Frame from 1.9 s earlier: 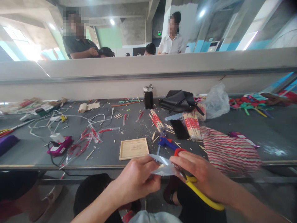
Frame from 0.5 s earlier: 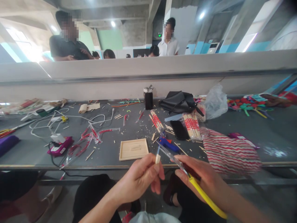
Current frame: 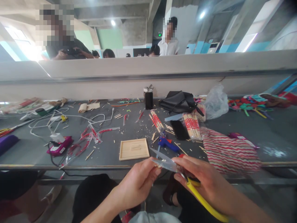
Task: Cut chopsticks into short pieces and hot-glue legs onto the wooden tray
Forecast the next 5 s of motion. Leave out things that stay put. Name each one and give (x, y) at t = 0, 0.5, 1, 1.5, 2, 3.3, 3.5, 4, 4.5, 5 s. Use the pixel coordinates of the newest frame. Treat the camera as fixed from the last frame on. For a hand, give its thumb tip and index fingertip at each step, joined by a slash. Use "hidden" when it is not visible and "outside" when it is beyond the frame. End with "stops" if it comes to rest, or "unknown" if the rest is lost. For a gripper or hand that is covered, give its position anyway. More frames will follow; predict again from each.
scissors with red and yellow handles: (183, 174) (183, 175) (185, 174) (185, 178) (185, 181) (150, 135) (144, 131) (146, 128) stops
bunch of short chopstick pieces: (157, 164) (159, 167) (160, 169) (161, 170) (161, 174) (149, 157) (145, 153) (137, 145) (157, 157) (161, 167)
left hand: (160, 171)/(164, 174) (159, 174)/(166, 175) (159, 175)/(159, 182) (159, 177)/(161, 186) (158, 182)/(161, 190) (149, 159)/(153, 167) (145, 155)/(149, 163) (138, 147)/(142, 154) (159, 161)/(160, 170) (163, 170)/(166, 179)
right hand: (178, 174)/(173, 168) (179, 175)/(172, 166) (184, 175)/(175, 167) (180, 178)/(173, 170) (183, 183)/(172, 173) (149, 136)/(151, 132) (142, 130)/(145, 127) (143, 127)/(144, 128) (156, 154)/(157, 157) (160, 163)/(159, 164)

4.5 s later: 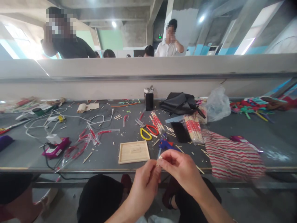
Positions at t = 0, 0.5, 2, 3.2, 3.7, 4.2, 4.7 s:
bunch of short chopstick pieces: (159, 161) (163, 172) (141, 154) (142, 153) (148, 157) (137, 152) (146, 158)
blue hot glue gun: (166, 145) (166, 145) (166, 144) (181, 164) (179, 153) (177, 165) (169, 148)
left hand: (161, 166)/(162, 175) (166, 176)/(169, 186) (143, 158)/(150, 161) (145, 158)/(151, 161) (149, 164)/(151, 164) (137, 156)/(146, 158) (148, 163)/(149, 168)
right hand: (158, 159)/(159, 161) (163, 168)/(161, 169) (170, 148)/(169, 144) (176, 177)/(172, 170) (166, 161)/(164, 159) (174, 177)/(168, 173) (154, 156)/(156, 154)

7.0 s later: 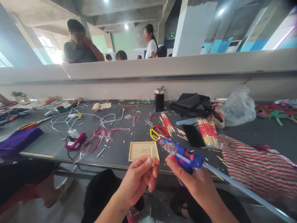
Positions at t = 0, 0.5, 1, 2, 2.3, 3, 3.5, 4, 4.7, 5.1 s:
blue hot glue gun: (182, 155) (184, 169) stops
right hand: (171, 160)/(169, 162) (175, 177)/(173, 174) (174, 175)/(171, 174) (174, 175)/(171, 175) (173, 176)/(171, 175) (172, 179)/(170, 175) (172, 175)/(169, 173) (171, 176)/(169, 173) (172, 178)/(169, 174) (171, 179)/(169, 176)

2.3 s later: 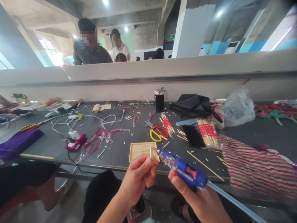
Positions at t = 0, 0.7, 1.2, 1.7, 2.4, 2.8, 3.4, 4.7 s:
right hand: (173, 176)/(171, 176) (172, 180)/(170, 175) (172, 176)/(169, 174) (171, 177)/(169, 174) (171, 179)/(169, 175) (171, 180)/(169, 176) (170, 180)/(169, 177) (172, 186)/(170, 180)

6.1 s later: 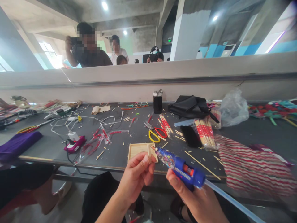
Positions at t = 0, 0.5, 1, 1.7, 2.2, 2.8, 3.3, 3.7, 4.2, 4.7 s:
bunch of short chopstick pieces: (149, 153) (148, 152) (148, 152) (148, 152) (148, 152) (148, 152) (148, 151) (150, 152) (155, 153) (156, 152)
blue hot glue gun: (181, 168) (180, 172) (179, 173) (179, 174) (180, 176) (180, 177) (181, 178) (184, 180) (190, 183) (190, 186)
left hand: (150, 156)/(155, 162) (149, 156)/(155, 161) (149, 156)/(155, 161) (149, 156)/(154, 161) (148, 156)/(154, 162) (148, 156)/(153, 163) (149, 155)/(152, 167) (152, 155)/(154, 165) (156, 156)/(159, 167) (158, 156)/(162, 160)
right hand: (170, 177)/(168, 174) (169, 181)/(167, 179) (168, 185)/(167, 178) (167, 186)/(167, 179) (168, 188)/(167, 179) (171, 188)/(168, 183) (169, 191)/(167, 183) (174, 192)/(172, 182) (179, 195)/(177, 185) (180, 196)/(177, 190)

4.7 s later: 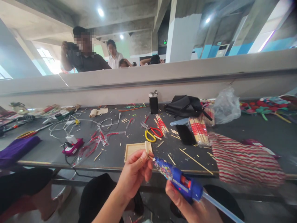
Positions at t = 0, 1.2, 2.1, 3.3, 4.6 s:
bunch of short chopstick pieces: (147, 149) (147, 148) (148, 147) (149, 149) (154, 153)
blue hot glue gun: (179, 179) (178, 178) (180, 177) hidden (186, 171)
left hand: (148, 153)/(153, 156) (147, 151)/(153, 155) (148, 150)/(154, 154) (149, 152)/(154, 156) (155, 156)/(160, 163)
right hand: (169, 189)/(168, 184) (170, 192)/(169, 183) (171, 190)/(173, 188) unknown

